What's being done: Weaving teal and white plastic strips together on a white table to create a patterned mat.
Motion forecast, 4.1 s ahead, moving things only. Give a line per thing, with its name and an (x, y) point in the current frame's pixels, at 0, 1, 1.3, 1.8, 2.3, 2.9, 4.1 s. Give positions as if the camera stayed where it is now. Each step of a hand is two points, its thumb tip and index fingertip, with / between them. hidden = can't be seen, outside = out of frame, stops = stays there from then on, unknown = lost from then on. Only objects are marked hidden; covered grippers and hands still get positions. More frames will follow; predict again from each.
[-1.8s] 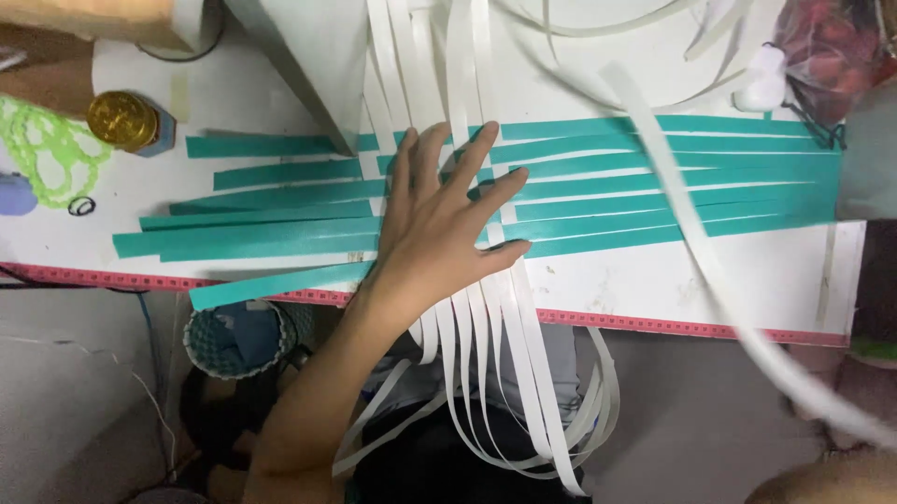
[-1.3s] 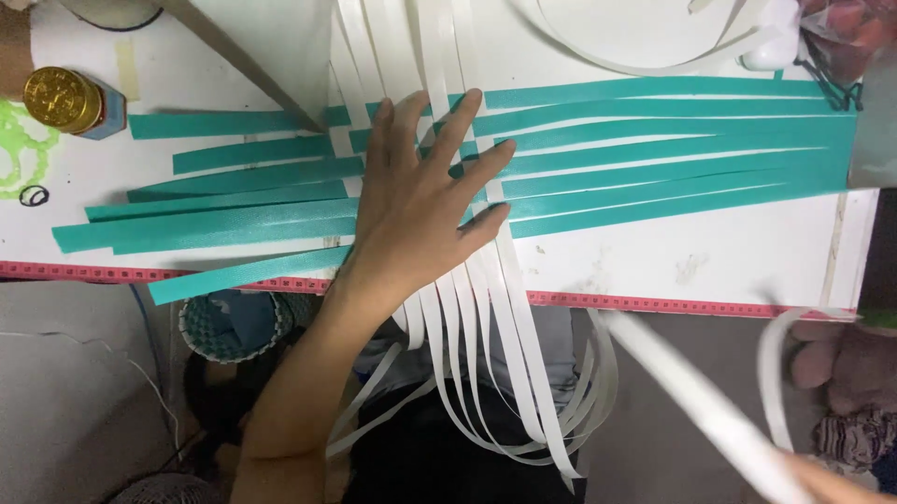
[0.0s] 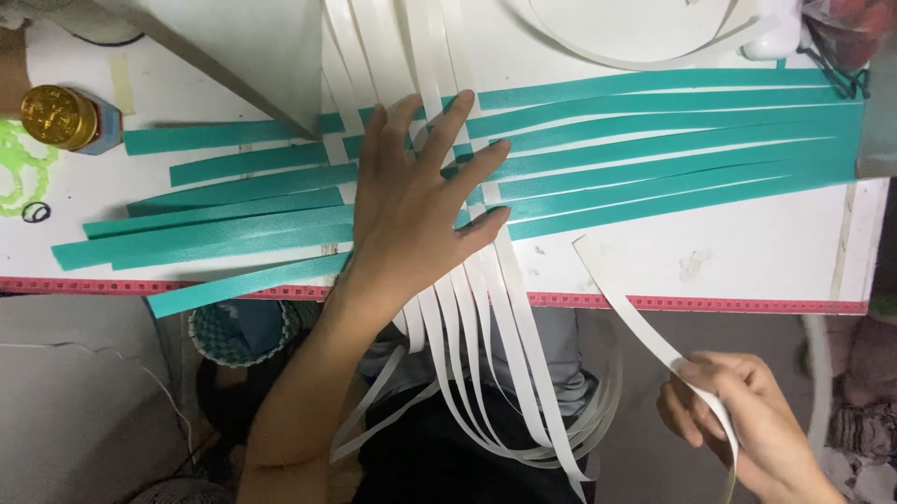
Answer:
white plastic strip: (722, 417) (769, 395) (700, 416) (671, 413) (669, 417) (596, 384) (763, 415)
right hand: (679, 365)/(715, 428) (739, 341)/(754, 398) (657, 356)/(682, 415) (616, 352)/(649, 409) (619, 351)/(643, 407) (570, 327)/(574, 382) (731, 360)/(751, 423)

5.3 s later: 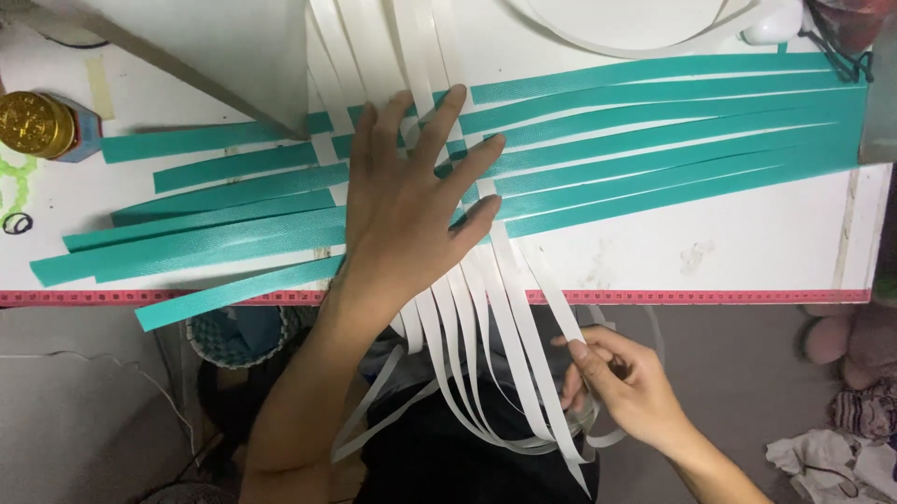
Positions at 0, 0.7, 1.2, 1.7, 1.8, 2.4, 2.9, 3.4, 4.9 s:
white plastic strip: (582, 357) (578, 353) (596, 331) (614, 332) (608, 333) (582, 359) (583, 370) (594, 369) (612, 365)
right hand: (575, 352)/(553, 348) (571, 346)/(560, 323) (590, 341)/(582, 318) (611, 341)/(612, 312) (602, 345)/(603, 312) (578, 351)/(571, 299) (575, 351)/(566, 303) (579, 345)/(566, 281) (603, 303)/(567, 323)

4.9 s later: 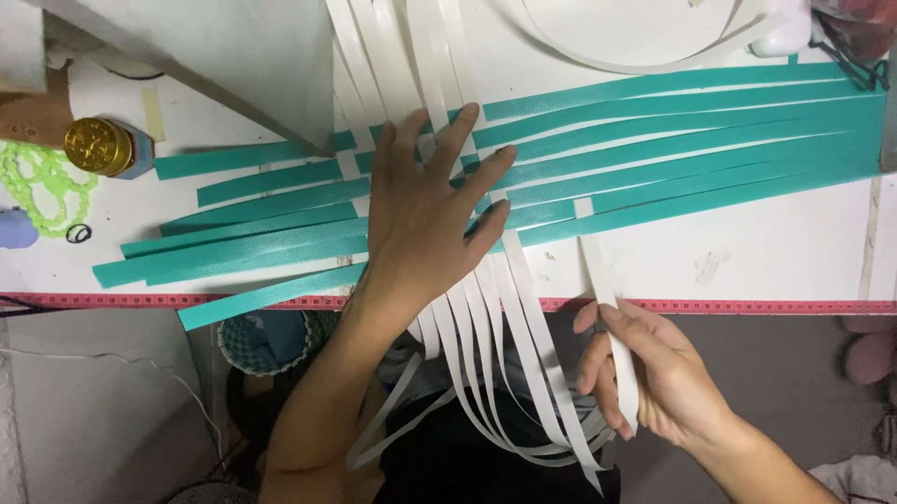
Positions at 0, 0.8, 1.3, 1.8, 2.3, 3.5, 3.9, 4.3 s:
white plastic strip: (622, 371) (613, 358) (615, 366) (621, 359) (624, 354) (628, 328) (629, 352) (618, 338)
left hand: (506, 198)/(508, 149) (508, 200)/(513, 153) (508, 201)/(530, 168) (507, 200)/(529, 173) (509, 200)/(528, 170) (508, 201)/(512, 148) (508, 200)/(509, 151) (509, 203)/(509, 138)
right hand: (613, 309)/(577, 329) (585, 284)/(549, 306) (571, 295)/(535, 292) (589, 279)/(565, 245) (602, 275)/(594, 245) (588, 249)/(577, 282) (590, 261)/(607, 298) (598, 271)/(615, 277)

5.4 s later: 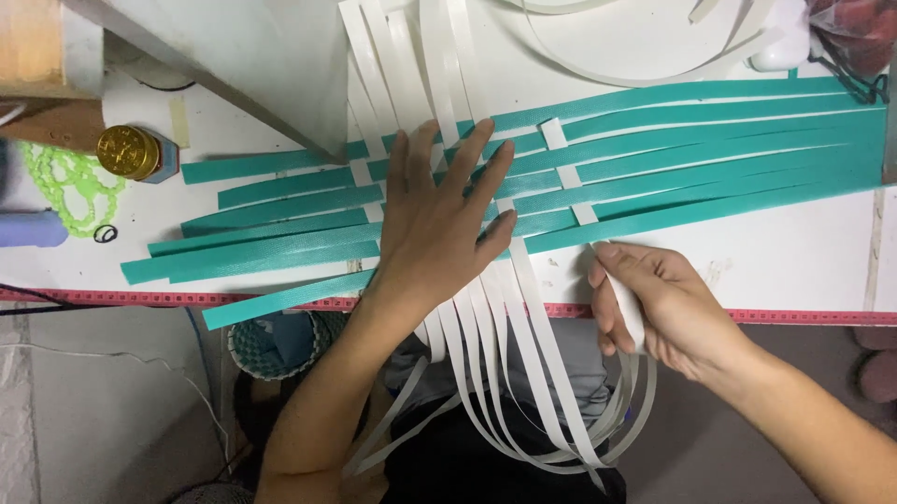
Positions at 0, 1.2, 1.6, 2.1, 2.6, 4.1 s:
white plastic strip: (631, 319) (649, 307) (642, 302) (619, 310) (605, 301) (588, 270)
left hand: (516, 207)/(507, 146) (516, 203)/(517, 148) (516, 204)/(517, 147) (513, 204)/(519, 148) (509, 202)/(526, 155) (513, 206)/(531, 168)
right hand: (602, 246)/(595, 284) (679, 218)/(654, 241) (621, 225)/(607, 260) (576, 245)/(566, 294) (589, 278)/(560, 268) (610, 307)/(611, 280)

